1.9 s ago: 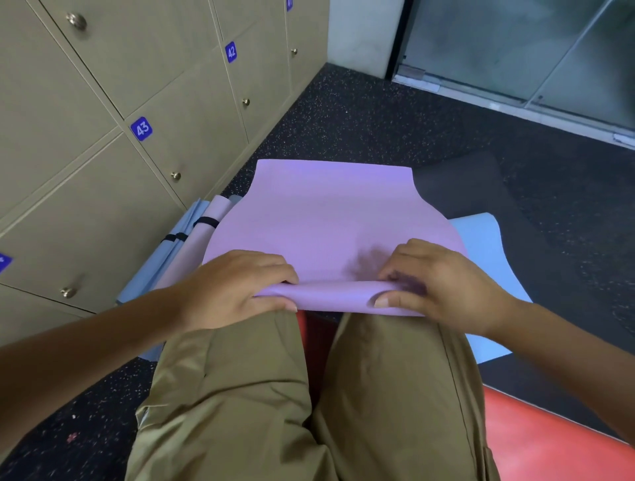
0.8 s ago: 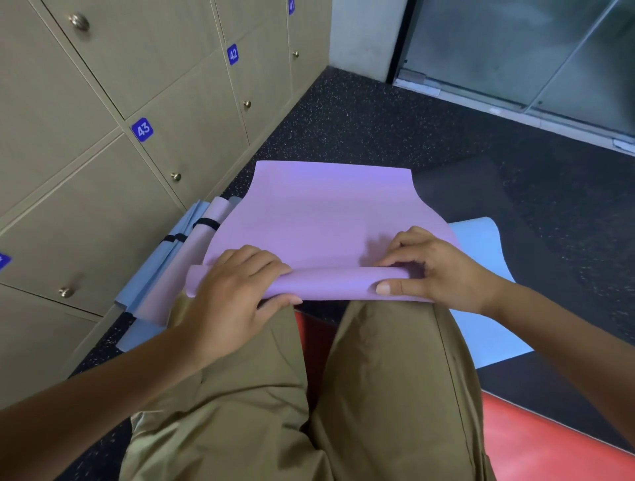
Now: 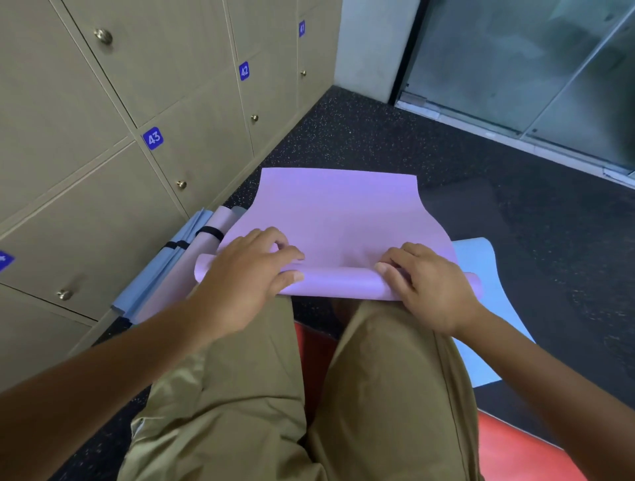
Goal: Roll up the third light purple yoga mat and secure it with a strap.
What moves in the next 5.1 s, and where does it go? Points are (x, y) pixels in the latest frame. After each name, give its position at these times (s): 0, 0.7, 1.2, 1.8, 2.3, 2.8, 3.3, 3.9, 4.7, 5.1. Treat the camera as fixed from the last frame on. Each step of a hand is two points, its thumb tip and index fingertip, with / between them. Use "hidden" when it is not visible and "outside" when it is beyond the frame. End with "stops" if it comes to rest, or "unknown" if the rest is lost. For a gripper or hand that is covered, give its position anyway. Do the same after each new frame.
light purple yoga mat: (337, 236) (342, 239) (338, 249) (346, 250) (344, 243) (369, 170) (374, 288) (347, 336) (348, 321) (352, 313)
left hand: (298, 270)/(299, 263) (320, 258)/(311, 261) (327, 280)/(296, 249) (336, 275)/(297, 243) (325, 266)/(301, 230) (340, 188)/(310, 150) (332, 336)/(284, 266) (315, 472)/(284, 401) (323, 426)/(311, 358) (329, 392)/(316, 361)
right hand: (384, 263)/(383, 272) (380, 269)/(398, 264) (373, 248)/(378, 260) (362, 258)/(389, 245) (360, 261)/(385, 236) (388, 202)/(422, 159) (405, 357)/(456, 276) outside/(406, 405) (374, 433)/(401, 389) (370, 388)/(385, 353)

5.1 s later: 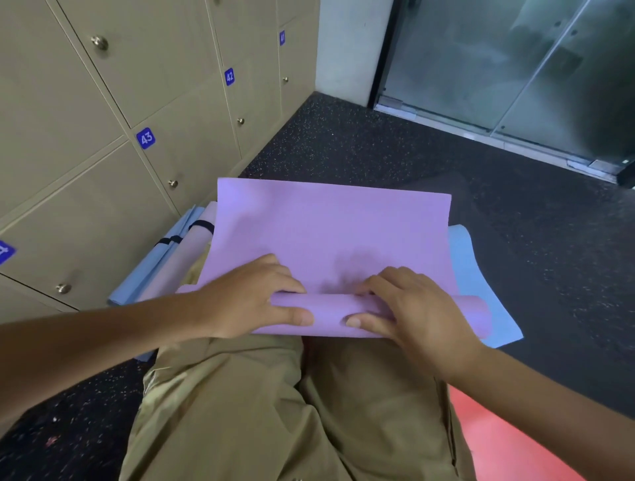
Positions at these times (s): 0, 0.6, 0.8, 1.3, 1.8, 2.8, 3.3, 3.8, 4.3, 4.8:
light purple yoga mat: (332, 260) (325, 251) (330, 247) (329, 240) (326, 237) (331, 232) (327, 227) (333, 221) (330, 214) (335, 183)
left hand: (314, 315)/(305, 308) (313, 300)/(306, 275) (318, 284)/(312, 274) (314, 260)/(307, 254) (312, 250)/(303, 247) (318, 242)/(297, 228) (312, 259)/(297, 213) (320, 247)/(303, 221) (321, 247)/(306, 202) (324, 203)/(306, 174)
right hand: (349, 316)/(363, 296) (348, 279)/(365, 290) (353, 268)/(371, 275) (348, 242)/(382, 267) (346, 251)/(367, 248) (362, 223)/(367, 218) (351, 203)/(371, 228) (369, 201)/(381, 214) (360, 184)/(380, 211) (360, 198)/(373, 164)

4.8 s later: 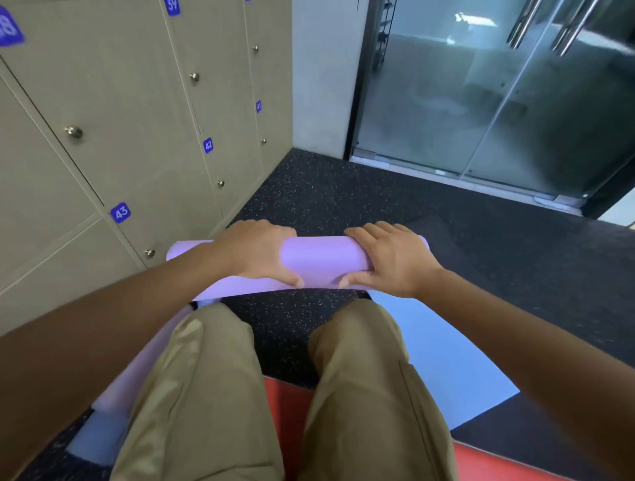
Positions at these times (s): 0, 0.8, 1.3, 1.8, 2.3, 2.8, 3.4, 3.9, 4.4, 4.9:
light purple yoga mat: (313, 262) (327, 255) (370, 250) (389, 232) (359, 299) (335, 310) (367, 297) (396, 308) (411, 319) (409, 317)
left hand: (302, 284)/(283, 253) (338, 290)/(321, 239) (388, 294)/(370, 235) (424, 266)/(391, 228) (398, 335)/(372, 271) (371, 324)/(347, 273) (401, 308)/(366, 275) (433, 324)/(393, 282) (450, 337)/(412, 290) (445, 331)/(413, 291)
right hand: (340, 278)/(350, 238) (372, 298)/(368, 239) (409, 283)/(404, 226) (500, 200)/(505, 115) (393, 243)/(390, 152) (336, 271)/(321, 218) (456, 307)/(449, 233) outside/(529, 473) outside outside

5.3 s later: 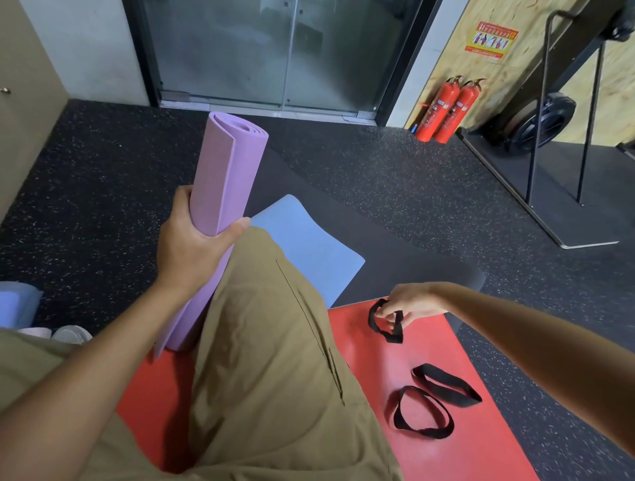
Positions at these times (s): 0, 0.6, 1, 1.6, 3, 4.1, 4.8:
light purple yoga mat: (212, 223) (208, 220) (205, 219) (195, 216) (155, 224) (127, 224) (154, 236)
black elastic strap: (386, 322) (322, 219) (297, 200) (301, 176) (148, 134) (127, 171) (148, 209)
left hand: (247, 223)/(209, 198) (242, 219)/(203, 197) (239, 217)/(200, 193) (228, 211)/(191, 193) (146, 174)/(135, 158) (91, 145)/(84, 116) (112, 195)/(110, 175)
right hand: (379, 317)/(390, 321) (349, 223)/(337, 224) (300, 200)/(292, 174) (289, 163)/(283, 146) (176, 168)/(135, 121) (126, 209)/(100, 117) (168, 231)/(151, 181)

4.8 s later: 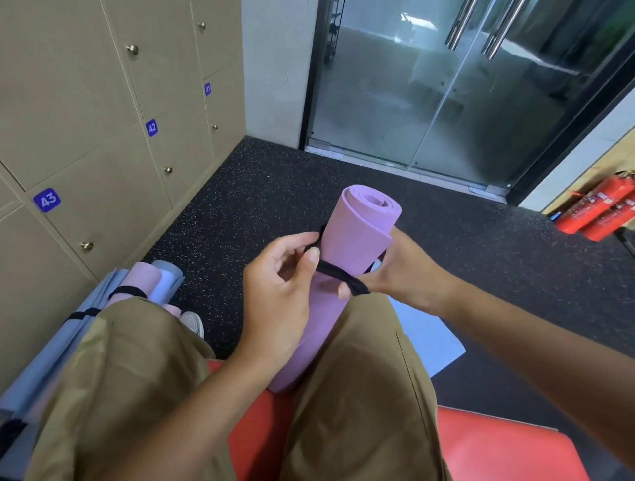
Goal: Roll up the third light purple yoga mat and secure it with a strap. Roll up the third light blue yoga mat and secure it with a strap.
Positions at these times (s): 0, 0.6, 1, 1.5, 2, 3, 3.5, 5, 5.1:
light purple yoga mat: (327, 293) (322, 287) (314, 280) (271, 204) (184, 189) (84, 308) (77, 330) (104, 283) (104, 283)
black elastic strap: (335, 272) (318, 281) (308, 270) (267, 184) (196, 165) (84, 299) (86, 303) hidden hidden
left hand: (311, 252)/(319, 237) (309, 265)/(303, 250) (338, 299)/(309, 233) (299, 212)/(268, 169) (213, 195)/(187, 151) (102, 310)/(66, 290) (98, 296)/(75, 294) (305, 253)/(300, 249) (307, 256)/(302, 252)
right hand: (341, 293)/(338, 245) (332, 291)/(335, 243) (325, 264)/(327, 223) (341, 218)/(341, 187) (286, 233)/(286, 208) (229, 283)/(226, 272) (237, 282)/(234, 272) (337, 286)/(331, 275) (336, 293)/(329, 280)

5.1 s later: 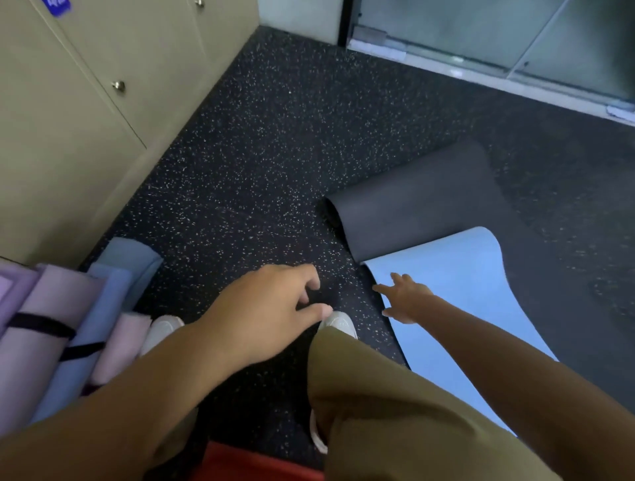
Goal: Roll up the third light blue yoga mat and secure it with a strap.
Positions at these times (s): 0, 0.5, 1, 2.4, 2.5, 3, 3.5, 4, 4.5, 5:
light blue yoga mat: (461, 303) (461, 303) (476, 316) hidden hidden hidden hidden hidden hidden hidden
right hand: (384, 309)/(374, 282) (369, 316)/(375, 286) (402, 300)/(418, 276) unknown

